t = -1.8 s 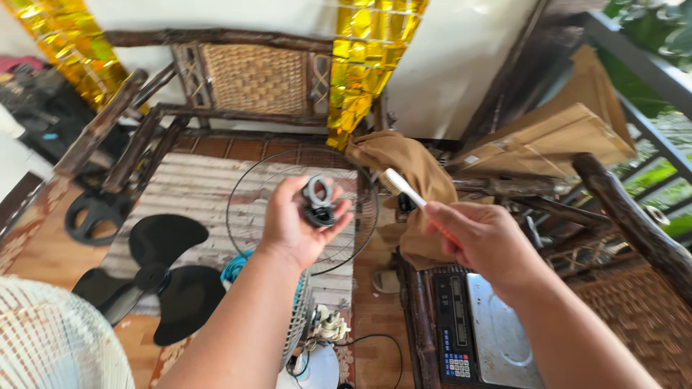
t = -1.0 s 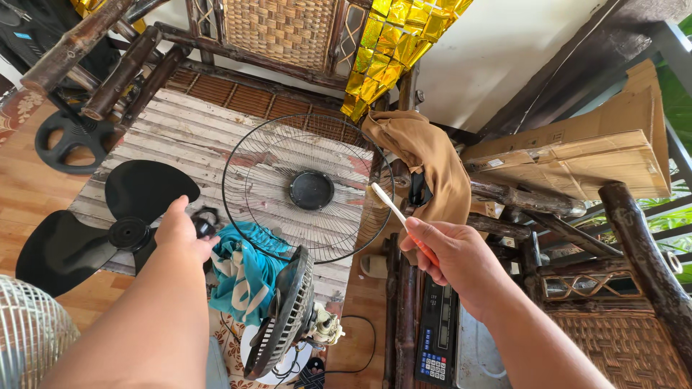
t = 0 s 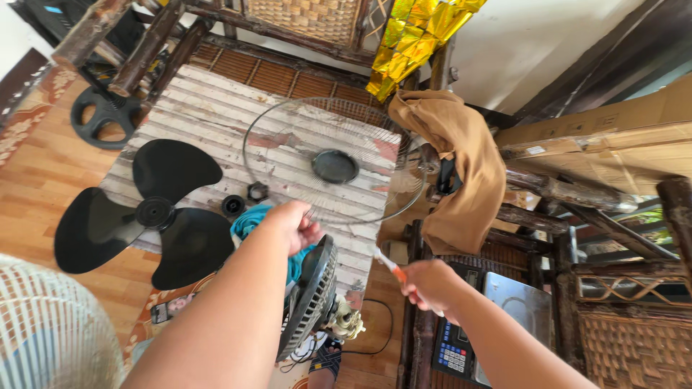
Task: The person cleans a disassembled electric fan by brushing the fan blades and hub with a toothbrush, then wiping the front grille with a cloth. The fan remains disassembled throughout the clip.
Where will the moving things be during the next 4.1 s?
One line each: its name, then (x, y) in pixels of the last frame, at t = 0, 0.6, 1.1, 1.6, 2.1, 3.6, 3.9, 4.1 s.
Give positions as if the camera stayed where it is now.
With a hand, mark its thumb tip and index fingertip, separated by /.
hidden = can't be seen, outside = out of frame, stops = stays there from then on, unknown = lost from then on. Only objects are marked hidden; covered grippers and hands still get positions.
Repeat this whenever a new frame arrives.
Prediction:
orange and white toothbrush: (396, 271) (340, 239) (342, 243) stops
black wire front fan grille: (335, 163) (254, 61) (225, 58) outside (495, 84) outside outside outside
teal cloth with white print: (257, 232) (257, 232) (257, 232) (430, 185) outside outside outside outside
left hand: (308, 206)/(306, 211) (246, 145)/(246, 140) (214, 138)/(218, 134) (257, 86)/(269, 65) (409, 183)/(409, 123) outside outside outside
right hand: (406, 286)/(397, 282) (324, 222)/(305, 216) (262, 226)/(267, 224) (417, 157)/(392, 153) outside outside outside outside

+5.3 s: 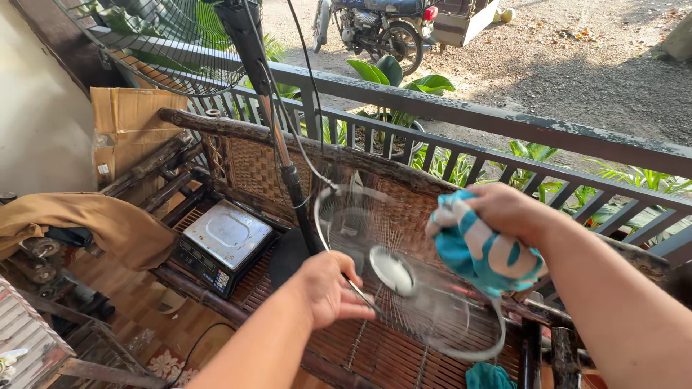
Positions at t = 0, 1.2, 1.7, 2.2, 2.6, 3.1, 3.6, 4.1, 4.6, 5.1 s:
black wire front fan grille: (398, 268) (414, 260) (400, 248) (417, 243) (467, 230) (464, 216) (473, 216) (435, 169) (437, 174) (437, 164)
teal cloth with white print: (481, 246) (387, 181) (417, 172) (407, 184) (441, 169) (495, 183) (484, 177) (399, 185) (404, 213) (423, 232)
left hand: (358, 268)/(364, 279) (322, 278)/(351, 231) (318, 275)/(343, 223) (364, 258)/(371, 210) (407, 197)/(409, 190) (389, 191)/(384, 187) (381, 185)/(387, 190) (347, 149)/(359, 152) (348, 154)/(360, 154) (351, 155)/(358, 152)
right hand: (447, 208)/(447, 212) (380, 177)/(382, 161) (430, 148)/(426, 130) (413, 186)/(413, 160) (431, 191)/(429, 169) (501, 153)/(495, 138) (478, 154)/(477, 129) (397, 221)/(398, 199) (383, 235)/(381, 217) (389, 213)/(382, 206)

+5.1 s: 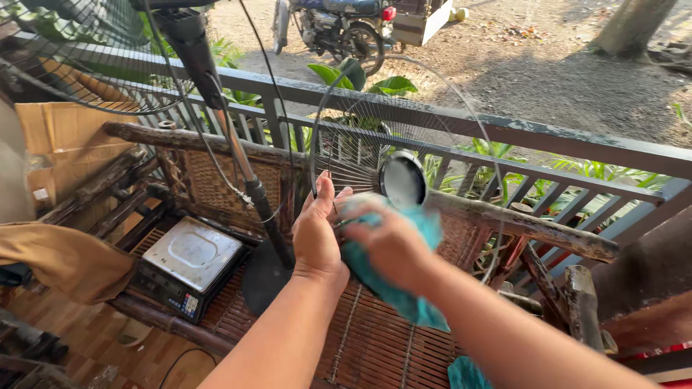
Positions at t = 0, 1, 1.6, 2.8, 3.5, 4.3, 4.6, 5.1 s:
black wire front fan grille: (404, 182) (408, 204) (384, 156) (380, 147) (391, 144) (375, 160) (344, 187) (378, 150)
teal cloth with white print: (395, 249) (412, 187) (430, 224) (432, 236) (385, 262) (404, 261) (370, 233) (456, 232)
left hand: (319, 177)/(328, 171) (322, 190)/(349, 199) (284, 164)/(310, 162) (274, 158)/(300, 154) (292, 158)/(311, 155) (289, 140)/(297, 152) (345, 182)/(304, 183) (284, 153)/(293, 146)
right hand: (360, 232)/(353, 225) (398, 178)/(385, 167) (417, 207)/(421, 192) (418, 218)/(420, 204) (374, 266)/(371, 240) (394, 290)/(389, 260) (366, 252)/(367, 221) (439, 223)/(440, 211)

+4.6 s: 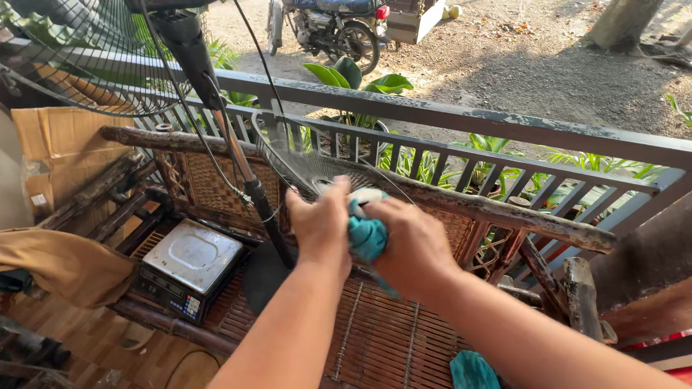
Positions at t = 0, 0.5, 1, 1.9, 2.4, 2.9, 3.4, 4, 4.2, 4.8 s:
black wire front fan grille: (341, 184) (373, 145) (430, 190) (435, 186) (433, 209) (445, 247) (455, 251) (427, 239) (438, 244) (452, 244)
teal cloth with white print: (368, 229) (454, 225) (424, 207) (396, 168) (377, 177) (383, 180) (414, 135) (384, 131) (383, 137) (394, 125)
left hand: (341, 179)/(300, 182) (278, 152)/(287, 145) (336, 186)/(345, 179) (331, 177)/(346, 176) (343, 187)/(357, 189) (364, 226)/(366, 184) (376, 242)/(379, 158) (397, 205)/(394, 185) (380, 215)/(380, 159) (383, 222)/(379, 139)
right hand: (365, 248)/(364, 217) (437, 216)/(438, 205) (406, 186)/(419, 160) (399, 157)/(405, 127) (380, 166)/(379, 141) (380, 156)/(389, 142) (411, 116)/(430, 103) (372, 118)/(384, 99) (369, 119)/(386, 99) (390, 110)/(399, 100)

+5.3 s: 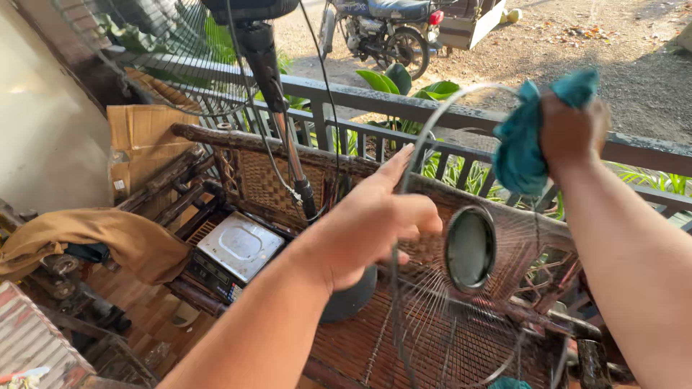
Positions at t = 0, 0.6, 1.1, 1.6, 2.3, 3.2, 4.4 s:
black wire front fan grille: (471, 247) (504, 262) (463, 268) (411, 201) (420, 232) (395, 214) (405, 210)
teal cloth with white print: (532, 132) (449, 132) (537, 232) (420, 243) (541, 234) (413, 221) (417, 192)
left hand: (425, 220)/(422, 155) (413, 243)/(412, 171) (380, 247)/(367, 190) (394, 192)/(352, 180) (295, 230)/(304, 250) (337, 175)/(383, 170) (375, 178)/(408, 173)
right hand: (542, 95)/(553, 103) (436, 104)/(449, 90) (539, 200)/(562, 203) (405, 251)/(405, 241) (566, 205)/(529, 202) (418, 207)/(424, 193) (428, 179)/(426, 161)

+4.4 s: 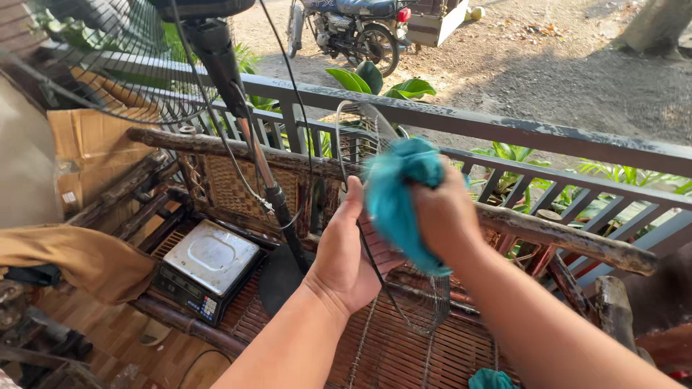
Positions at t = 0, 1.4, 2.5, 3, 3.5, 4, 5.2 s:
black wire front fan grille: (391, 218) (392, 194) (400, 220) (409, 217) (414, 210) (400, 205) (389, 271)
teal cloth with white print: (402, 197) (368, 227) (432, 219) (448, 180) (464, 175) (425, 170) (451, 174)
left hand: (359, 187)/(392, 179) (303, 167)/(351, 146) (432, 213)/(412, 184) (357, 181)/(392, 167) (346, 175)/(390, 162) (338, 173)/(387, 157) (398, 231)/(412, 221)
right hand: (413, 183)/(410, 165) (388, 224)/(390, 192) (429, 192)/(421, 196) (431, 162)/(443, 155) (447, 151)/(461, 145) (427, 168)/(428, 150) (438, 170)/(436, 137)

